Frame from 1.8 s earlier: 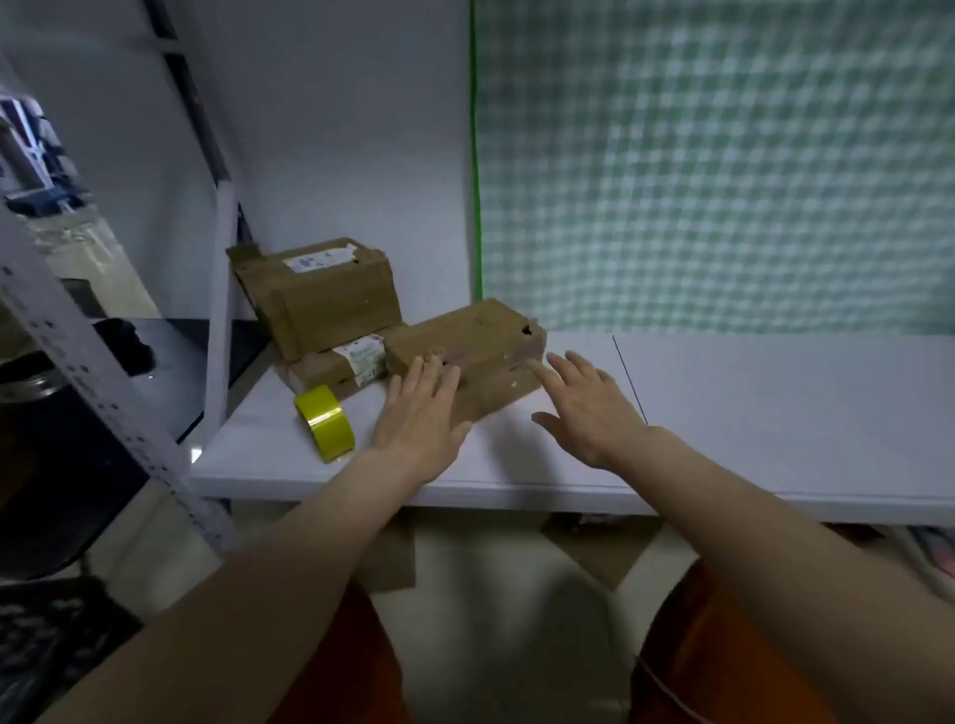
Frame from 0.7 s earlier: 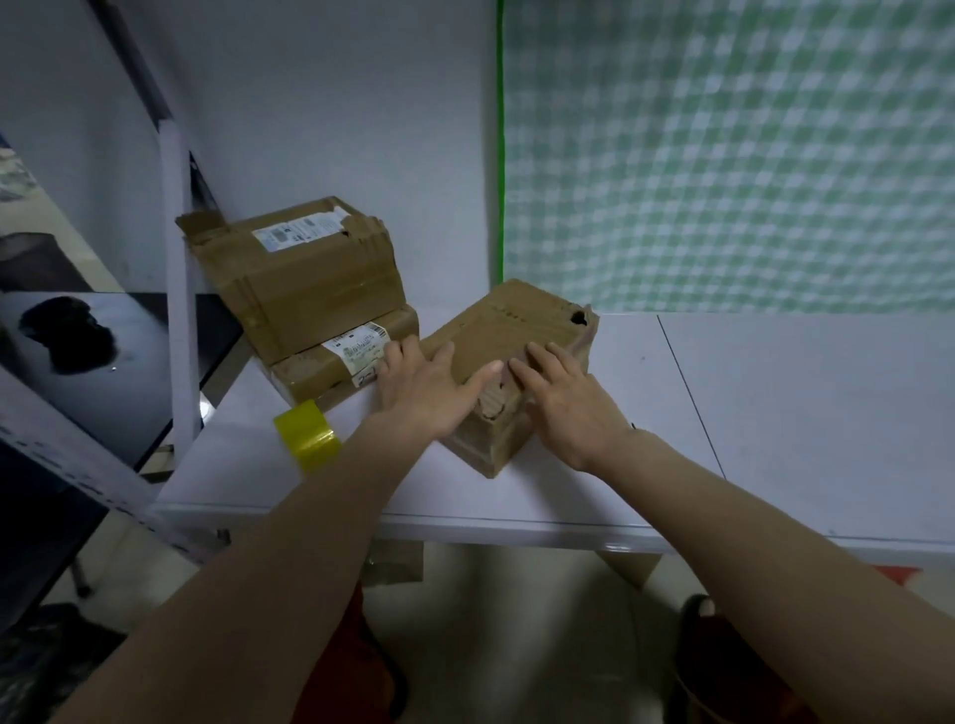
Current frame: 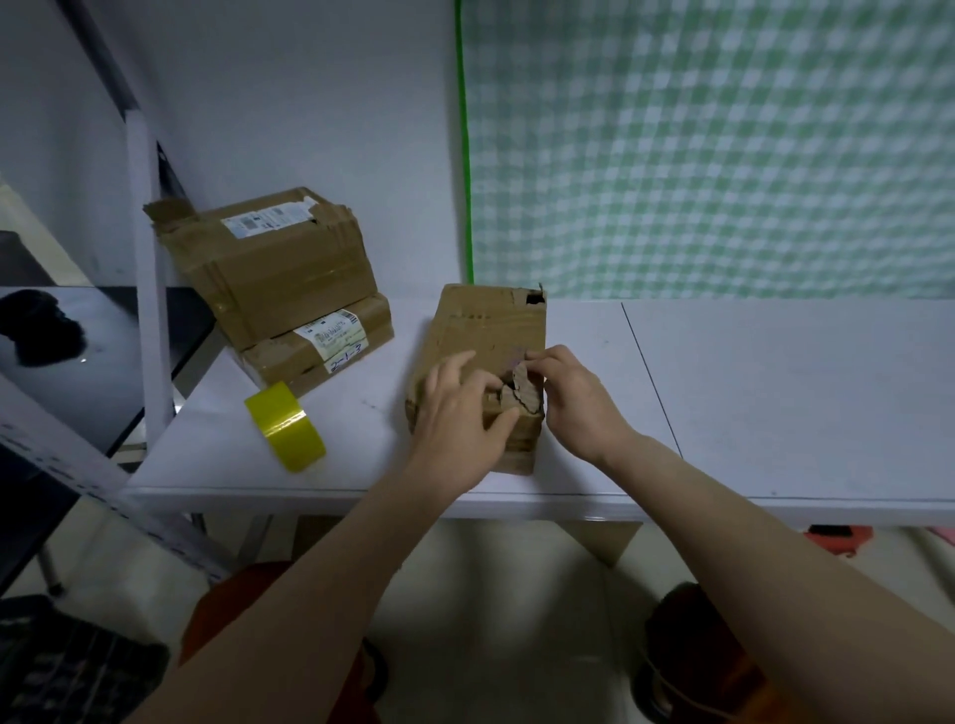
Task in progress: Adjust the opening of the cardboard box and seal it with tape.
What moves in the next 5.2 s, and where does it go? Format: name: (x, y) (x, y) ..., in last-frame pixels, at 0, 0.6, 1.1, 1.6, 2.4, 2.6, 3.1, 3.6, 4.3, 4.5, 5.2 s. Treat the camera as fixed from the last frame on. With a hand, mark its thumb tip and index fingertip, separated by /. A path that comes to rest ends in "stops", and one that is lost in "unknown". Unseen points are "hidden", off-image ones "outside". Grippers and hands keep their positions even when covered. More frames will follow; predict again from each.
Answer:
brown cardboard box with torn corner: (483, 370) (469, 377) (462, 378) (458, 377) (456, 377) (457, 377) (456, 378) (455, 378) (464, 373) stops
left hand: (512, 405)/(498, 386) (481, 429)/(464, 424) (467, 434)/(458, 418) (462, 435)/(452, 426) (460, 433)/(451, 429) (461, 433)/(450, 432) (456, 434)/(446, 433) (451, 434)/(442, 433) (499, 396)/(455, 363) (498, 403)/(452, 351) (494, 439)/(434, 346)
right hand: (549, 389)/(524, 365) (517, 393)/(492, 396) (478, 374)/(507, 418) (462, 402)/(468, 382) (453, 410)/(466, 396) (467, 391)/(467, 382) (442, 400)/(436, 389) (458, 401)/(457, 394) (516, 375)/(502, 382) (513, 377)/(502, 385) (505, 394)/(500, 396)

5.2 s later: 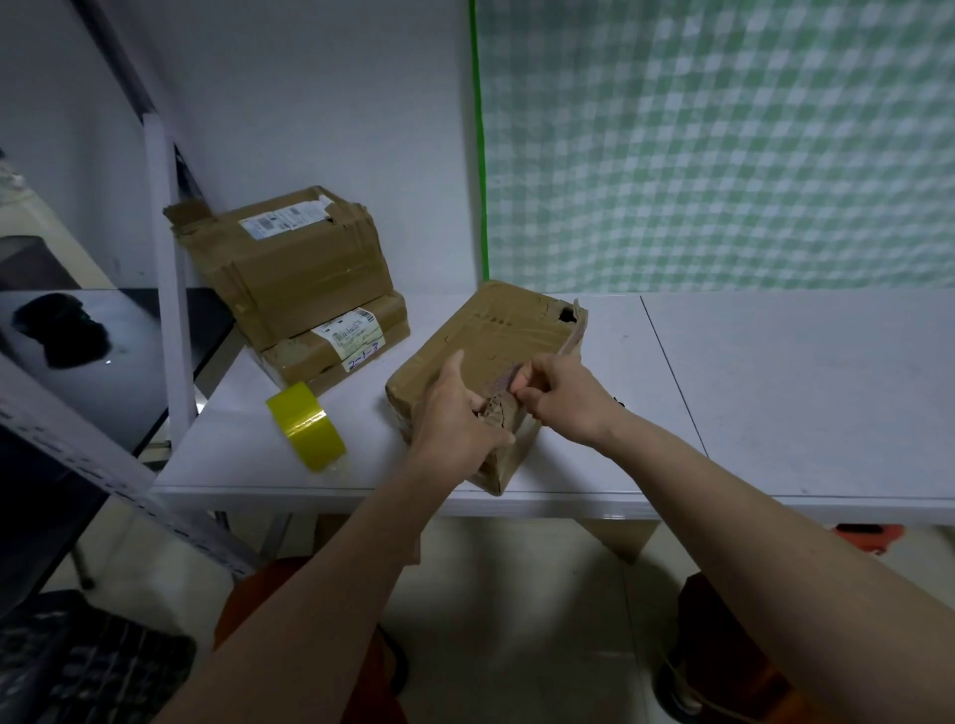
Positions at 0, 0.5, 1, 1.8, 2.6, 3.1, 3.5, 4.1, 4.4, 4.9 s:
left hand: (515, 439)/(453, 345) (508, 428)/(466, 356) (482, 446)/(459, 345) (459, 408)/(468, 383) (468, 410)/(458, 405) (477, 440)/(477, 412) (484, 454)/(483, 417) stops
right hand: (526, 392)/(521, 395) (515, 409)/(499, 409) (493, 390)/(499, 404) (477, 413)/(488, 426) (484, 397)/(500, 406) (492, 399)/(502, 402) (489, 398)/(493, 398) (497, 400)/(513, 406) (498, 402)/(507, 404) (491, 397)/(477, 387)

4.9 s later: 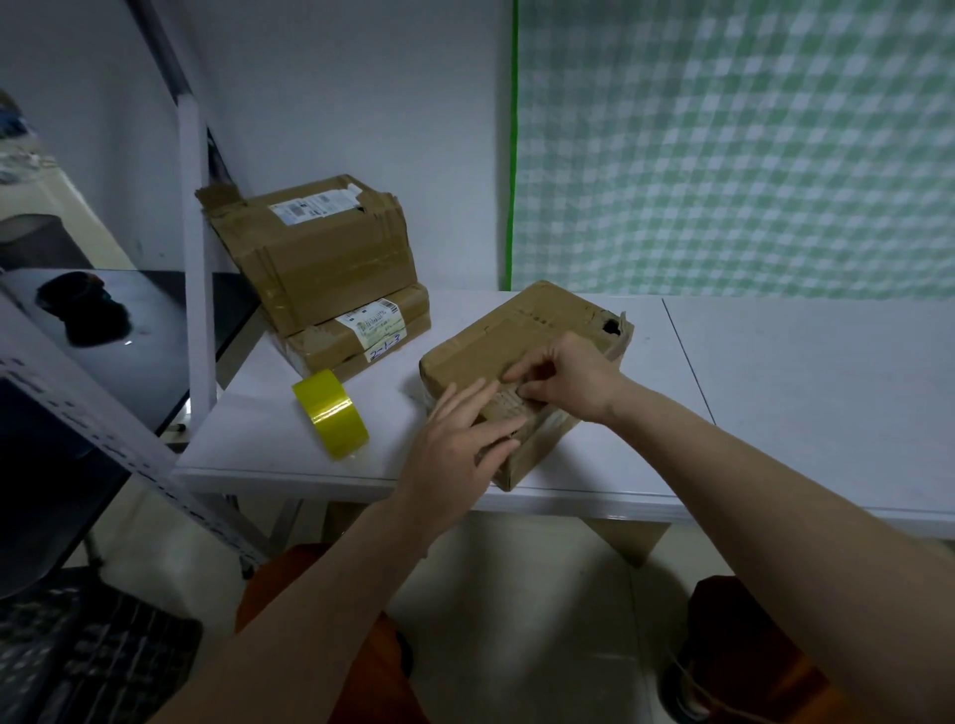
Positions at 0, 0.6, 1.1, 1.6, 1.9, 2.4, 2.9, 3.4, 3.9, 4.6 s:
yellow tape roll: (330, 413) (330, 413) (330, 413) (330, 413) (330, 413) (330, 413) (330, 413) (330, 413) (335, 420) (370, 356)
left hand: (509, 444)/(519, 415) (500, 451)/(500, 406) (492, 462)/(490, 397) (466, 464)/(495, 397) (476, 467)/(499, 396) (476, 480)/(502, 399) (430, 441)/(440, 374) (321, 473)/(298, 433) (348, 468)/(316, 428) (314, 417)/(313, 381)
right hand: (520, 392)/(507, 382) (515, 395)/(496, 391) (517, 397)/(498, 395) (526, 398)/(514, 389) (529, 405)/(517, 396) (531, 403)/(518, 388) (487, 381)/(485, 375) (357, 437)/(361, 390) (306, 422)/(330, 421) (378, 303)/(362, 310)

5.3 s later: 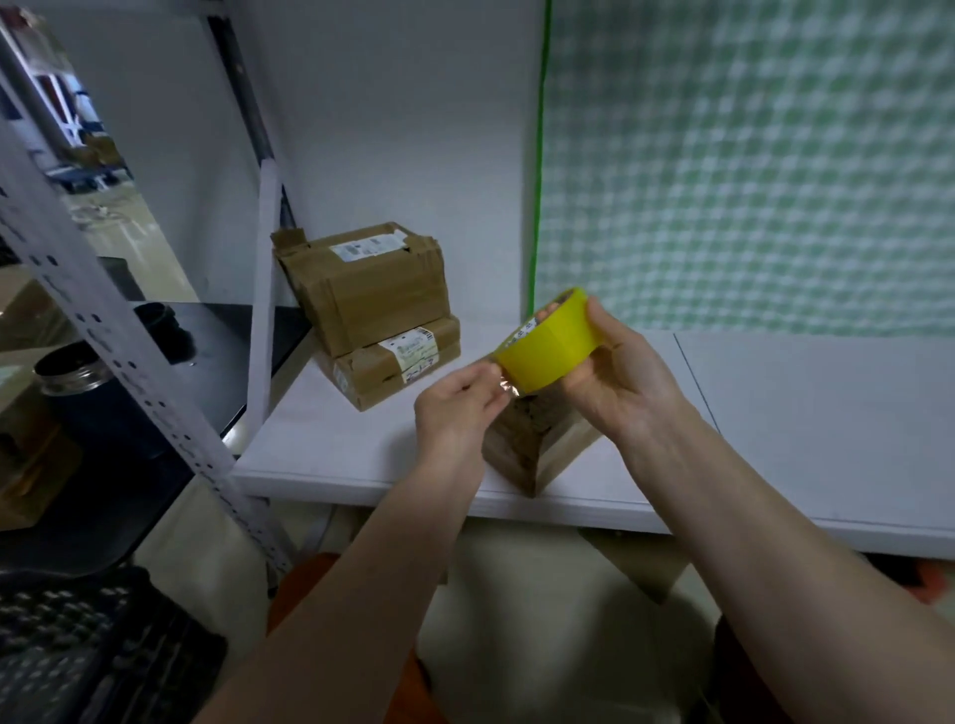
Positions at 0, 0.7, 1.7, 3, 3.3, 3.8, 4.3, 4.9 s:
brown cardboard box with torn corner: (545, 415) (545, 415) (545, 415) (549, 395) (547, 396) (549, 399) (570, 399) (569, 398)
yellow tape roll: (548, 342) (595, 432) (600, 451) (612, 468) (610, 475) (606, 477) (597, 481) (592, 479)
left hand: (495, 369)/(496, 366) (523, 380)/(537, 384) (520, 370)/(520, 371) (512, 423)/(536, 376) (550, 466)/(532, 393) (545, 456)/(546, 413) (531, 458)/(541, 404) (553, 429)/(537, 372)
right hand: (580, 297)/(555, 302) (579, 410)/(596, 431) (571, 404)/(575, 418) (575, 430)/(579, 441) (575, 442)/(575, 453) (569, 452)/(575, 462) (562, 448)/(562, 460) (563, 450)/(568, 460)

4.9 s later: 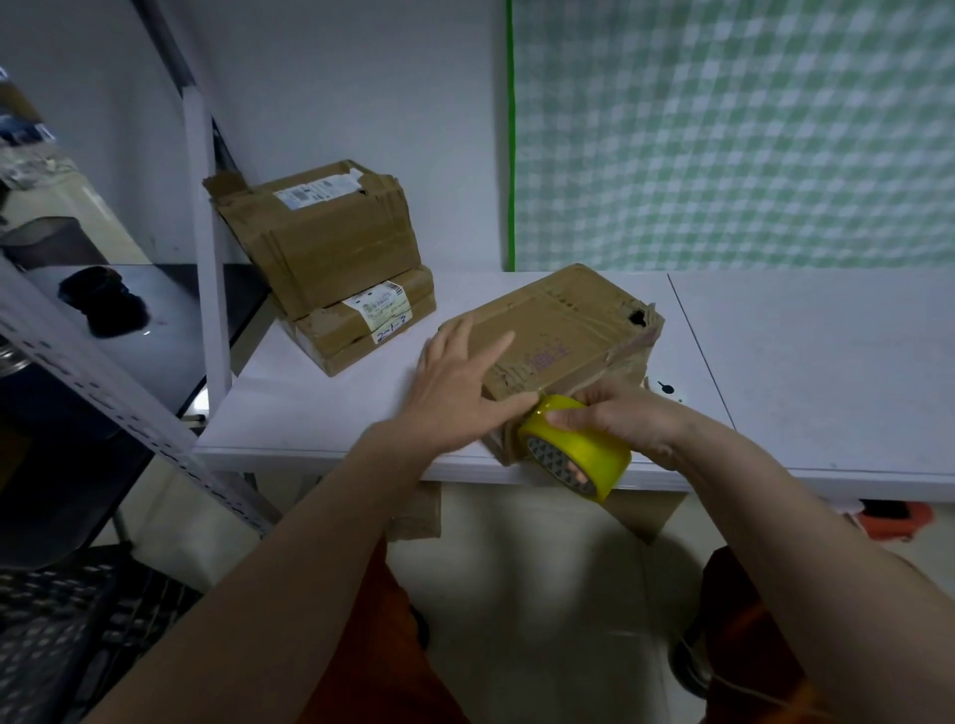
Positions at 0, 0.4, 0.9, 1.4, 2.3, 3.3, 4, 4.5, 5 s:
brown cardboard box with torn corner: (549, 355) (545, 348) (520, 357) (506, 362) (519, 353) (517, 344) (529, 353) (509, 348) (511, 342)
yellow tape roll: (573, 446) (569, 438) (526, 286) (525, 324) (604, 309) (635, 335) (533, 309) (551, 318) (592, 317)
left hand: (531, 392)/(512, 328) (538, 389)/(512, 325) (475, 317)/(489, 357) (530, 390)/(486, 315) (569, 392)/(490, 281) (548, 390)/(530, 321) (517, 387)/(484, 334) (536, 383)/(494, 307) (520, 384)/(474, 317)
right hand: (541, 416)/(547, 427) (538, 408)/(541, 420) (546, 290)/(561, 252) (545, 316)/(555, 323) (614, 304)/(611, 317) (597, 355)/(584, 356) (550, 317)/(578, 323) (581, 320)/(583, 328) (613, 318)/(625, 333)

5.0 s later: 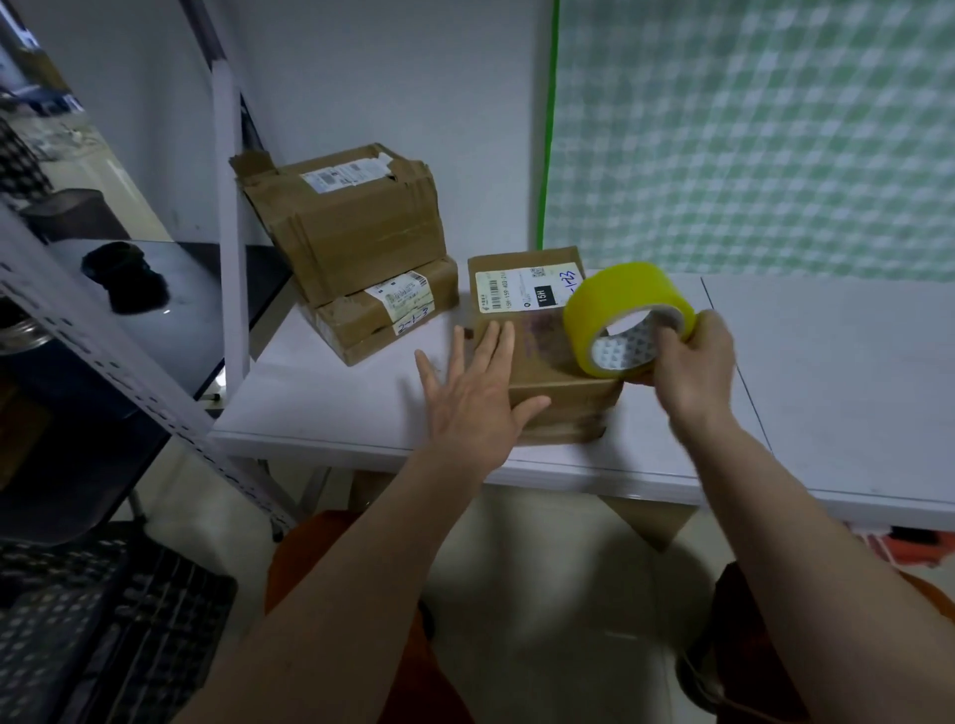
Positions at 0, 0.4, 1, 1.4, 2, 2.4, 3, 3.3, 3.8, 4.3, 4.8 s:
brown cardboard box with torn corner: (543, 343) (541, 342) (544, 336) (535, 329) (542, 327) (527, 338) (535, 336) (533, 334) (538, 330) (537, 329) (512, 325)
yellow tape roll: (628, 321) (604, 320) (677, 350) (651, 356) (600, 288) (591, 298) (641, 300) (629, 294) (680, 309) (654, 348) (621, 341)
left hand: (548, 388)/(503, 315) (581, 398)/(552, 325) (582, 406)/(550, 319) (558, 401)/(523, 318) (572, 367)/(524, 290) (524, 381)/(481, 322) (558, 364)/(491, 276) (573, 364)/(550, 292) (580, 370)/(551, 290) (577, 372)/(542, 293) (541, 367)/(499, 295)
right hand: (652, 324)/(662, 340) (615, 335)/(612, 340) (702, 353)/(696, 357) (637, 374)/(632, 368) (607, 311)/(598, 338) (622, 295)/(614, 317) (657, 298)/(664, 323) (611, 321)/(611, 329) (688, 324)/(683, 323) (655, 361)/(648, 369) (593, 363)/(579, 377)

